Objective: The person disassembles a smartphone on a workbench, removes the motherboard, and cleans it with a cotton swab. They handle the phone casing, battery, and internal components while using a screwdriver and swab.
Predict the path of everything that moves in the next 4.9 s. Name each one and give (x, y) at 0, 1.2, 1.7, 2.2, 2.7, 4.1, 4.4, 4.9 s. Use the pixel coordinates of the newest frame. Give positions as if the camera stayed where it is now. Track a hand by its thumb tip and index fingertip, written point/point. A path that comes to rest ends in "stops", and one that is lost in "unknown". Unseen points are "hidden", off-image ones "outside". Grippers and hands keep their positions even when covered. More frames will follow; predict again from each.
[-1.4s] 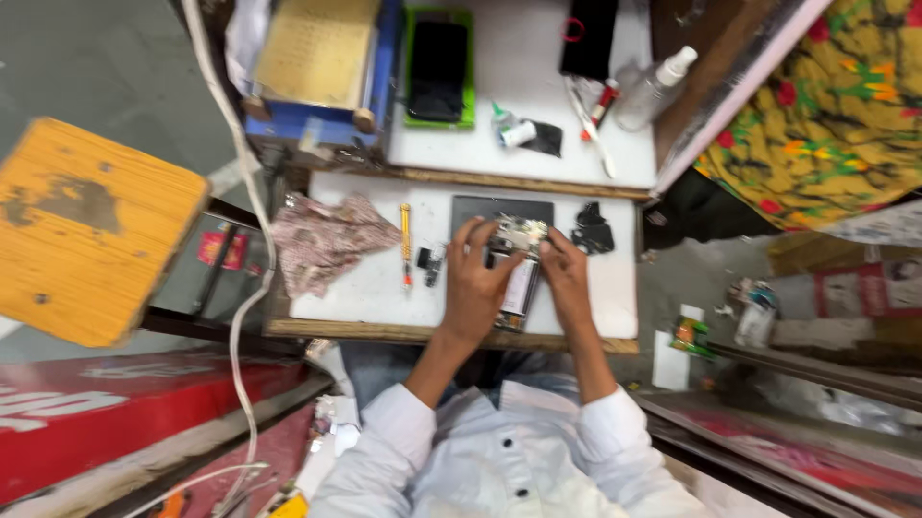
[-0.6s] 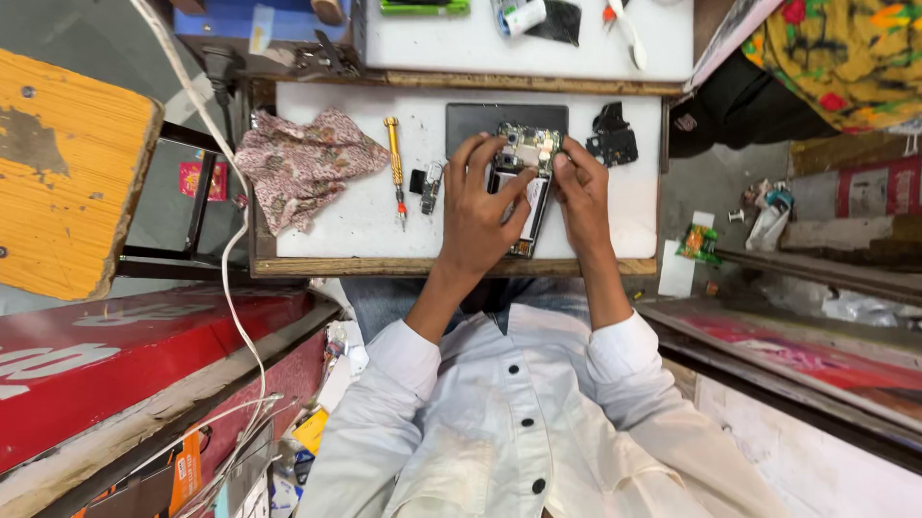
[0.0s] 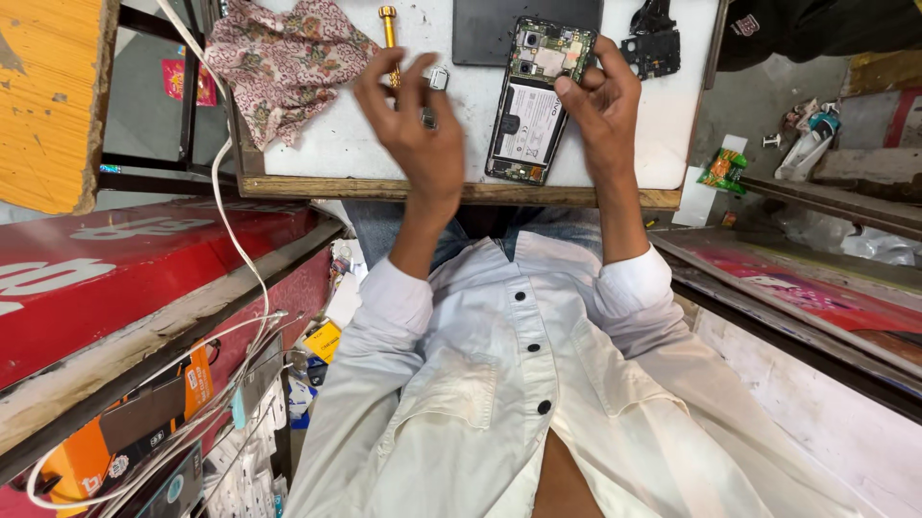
opened smartphone chassis with battery: (540, 101) (537, 102) (539, 104) (551, 88) (547, 102) (540, 95) (525, 98) (523, 113)
green phone motherboard: (552, 53) (552, 55) (553, 56) (566, 37) (563, 52) (558, 40) (541, 46) (535, 60)
gold precision screwdriver: (392, 60) (401, 55) (376, 58) (385, 30) (386, 49) (367, 52) stops
left hand: (431, 86)/(435, 56) (411, 67)/(387, 43) (387, 47)/(365, 34) (383, 54)/(366, 32) (388, 59)/(372, 39) outside outside (501, 53)/(496, 38)
right hand: (558, 82)/(569, 35) (549, 92)/(580, 28) (554, 76)/(589, 17) (556, 76)/(588, 12) (559, 83)/(582, 27) (562, 74)/(592, 19) (543, 77)/(568, 21) (543, 73)/(569, 16)

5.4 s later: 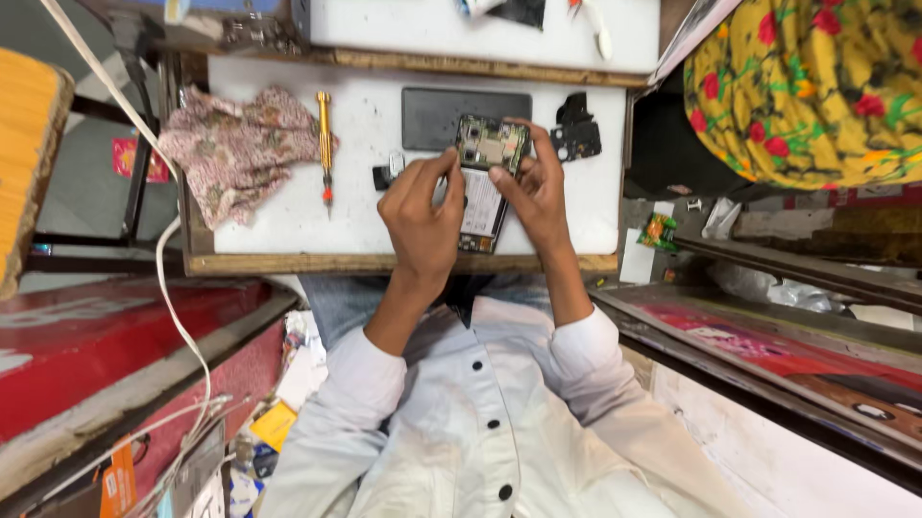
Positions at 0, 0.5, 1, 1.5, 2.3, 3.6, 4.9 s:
opened smartphone chassis with battery: (486, 186) (482, 190) (487, 195) (490, 194) (484, 194) (475, 194) (473, 202)
green phone motherboard: (491, 144) (487, 148) (491, 155) (493, 157) (490, 160) (481, 152) (479, 159)
left hand: (456, 166)/(451, 154) (462, 173)/(455, 157) (461, 169)/(455, 163) (465, 176)/(459, 171) (454, 172)/(451, 165) (442, 164)/(444, 157) (441, 169)/(443, 162)
right hand: (491, 173)/(508, 123) (487, 177)/(506, 125) (490, 178)/(516, 128) (495, 179)/(521, 127) (494, 184)/(526, 126) (484, 181)/(495, 127) (483, 185)/(494, 128)

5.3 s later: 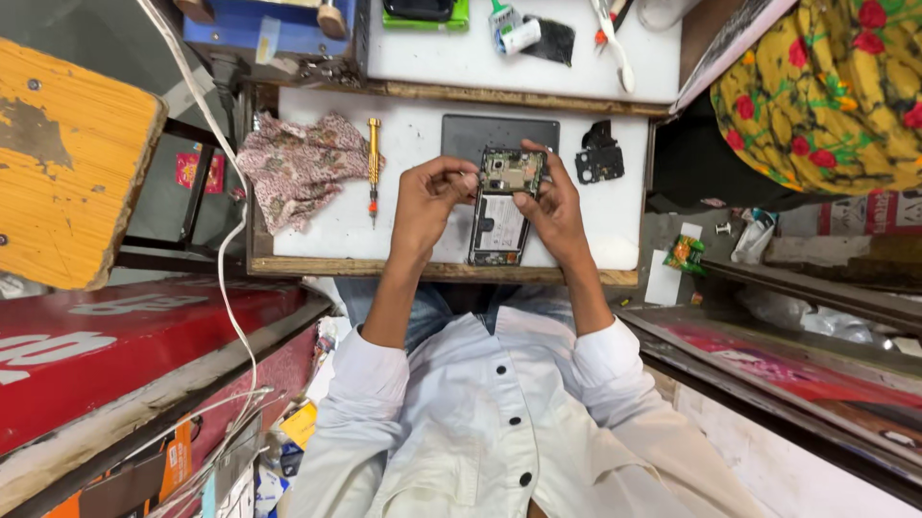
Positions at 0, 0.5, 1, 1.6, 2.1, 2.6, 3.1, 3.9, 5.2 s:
thin silver pry blade: (467, 177) (470, 173) hidden hidden hidden hidden (420, 133) stops
left hand: (475, 179)/(478, 171) (465, 168)/(469, 166) (476, 181)/(476, 172) (483, 182)/(482, 172) (484, 180)/(485, 175) (482, 179)/(481, 174) (410, 139)/(406, 130) (513, 179)/(502, 166) (525, 190)/(520, 172)
right hand: (512, 197)/(526, 145) (513, 196)/(528, 144) (516, 197)/(531, 145) (515, 196)/(531, 144) (514, 195)/(545, 135) (514, 194)/(531, 151) (514, 194)/(529, 154) (514, 194)/(535, 143) (514, 197)/(541, 138)

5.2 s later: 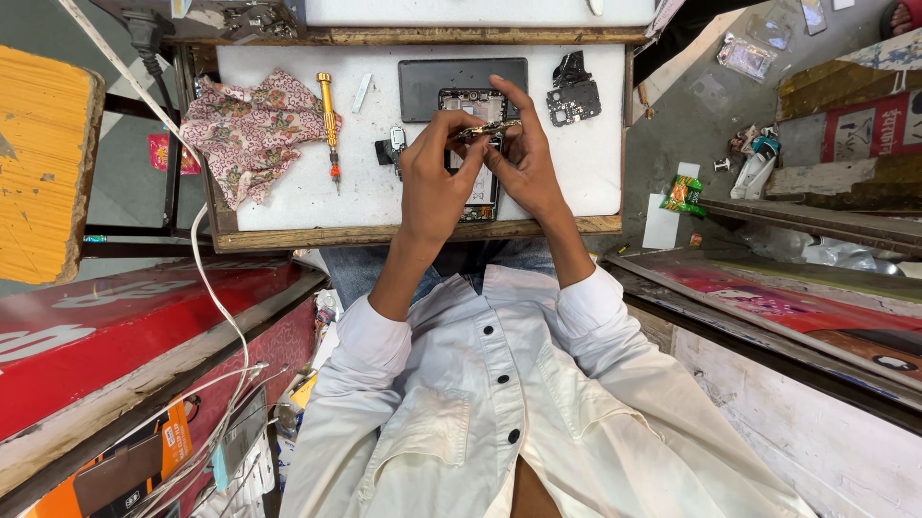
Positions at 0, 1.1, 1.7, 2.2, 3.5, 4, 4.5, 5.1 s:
opened smartphone chassis with battery: (475, 158) (470, 154) (517, 143) (547, 147) (555, 135) stops
green phone motherboard: (484, 131) (451, 125) (445, 133) (453, 133) (483, 145) (483, 142) (495, 134) (498, 134)
square silver-framed camera module: hidden hidden (426, 126) (434, 125) (461, 137) (461, 133) (435, 98) (431, 87)
left hand: (485, 138)/(476, 119) (459, 131)/(457, 115) (453, 142)/(420, 113) (454, 148)/(426, 114) (449, 140)/(449, 129) (445, 138)/(446, 126) (416, 109)/(417, 100) (429, 98)/(425, 96)
right hand: (478, 148)/(500, 79) (473, 148)/(496, 81) (522, 131)/(567, 75) (556, 132)/(614, 81) (479, 153)/(478, 134) (480, 148)/(478, 132) (493, 137)/(492, 121) (500, 136)/(497, 121)

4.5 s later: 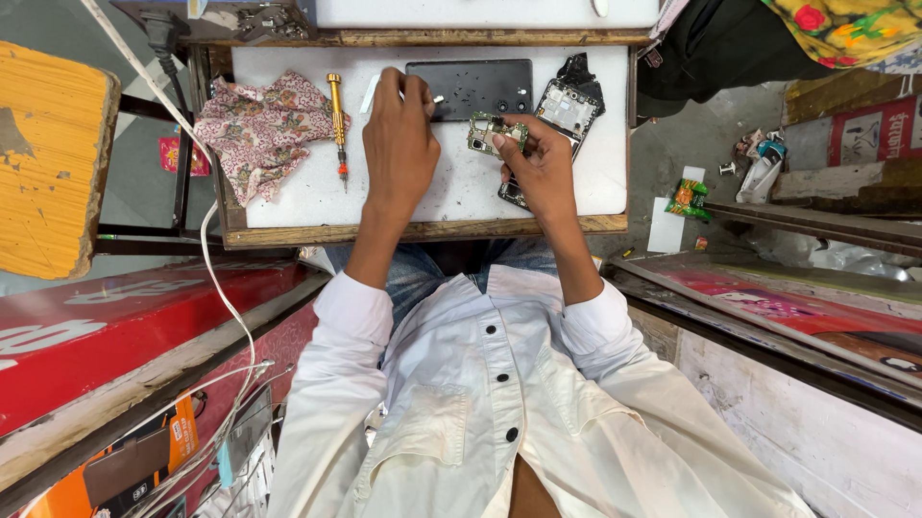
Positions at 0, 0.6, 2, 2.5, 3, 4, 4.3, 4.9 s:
green phone motherboard: (497, 135) (500, 135) (454, 102) (456, 105) (508, 106) (486, 142) stops
left hand: (419, 111)/(420, 101) (431, 99)/(428, 97) (437, 118)/(430, 110) (420, 110)/(417, 104) (437, 105)/(437, 98) (467, 133)/(463, 123) (462, 134)/(459, 123) (458, 135)/(458, 124)
right hand: (494, 137)/(494, 123) (502, 136)/(499, 123) (455, 103)/(458, 88) (464, 105)/(466, 90) (513, 113)/(513, 93) (482, 149)/(478, 126) stops

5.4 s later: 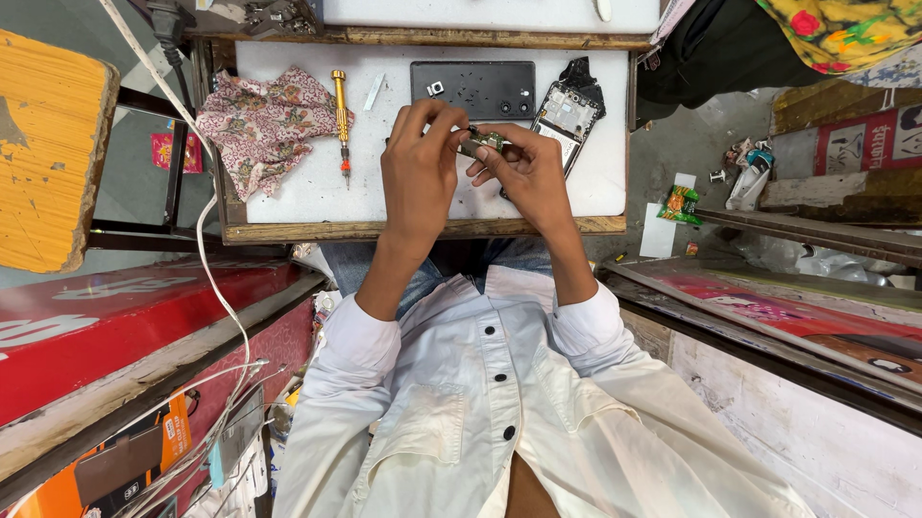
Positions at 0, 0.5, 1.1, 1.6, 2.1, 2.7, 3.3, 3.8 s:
green phone motherboard: (484, 142) (484, 150) (477, 138) (506, 126) (505, 125) (477, 136) (489, 154) (461, 159)
small black camera module: (471, 129) (456, 119) (437, 105) (456, 77) (458, 86) stops
black and silver speaker module: hidden hidden hidden hidden hidden hidden (410, 155) (381, 137)
left hand: (458, 134)/(462, 120) (456, 142)/(455, 128) (438, 121)/(428, 115) (447, 84)/(442, 73) (455, 102)/(456, 93) (455, 140)/(455, 121) (426, 168)/(409, 146) (391, 162)/(384, 148)
right hand: (479, 151)/(473, 129) (477, 157)/(468, 137) (482, 143)/(474, 128) (511, 131)/(506, 116) (509, 133)/(504, 116) (509, 134)/(488, 138) (504, 152)/(505, 151) (483, 167)/(481, 141)

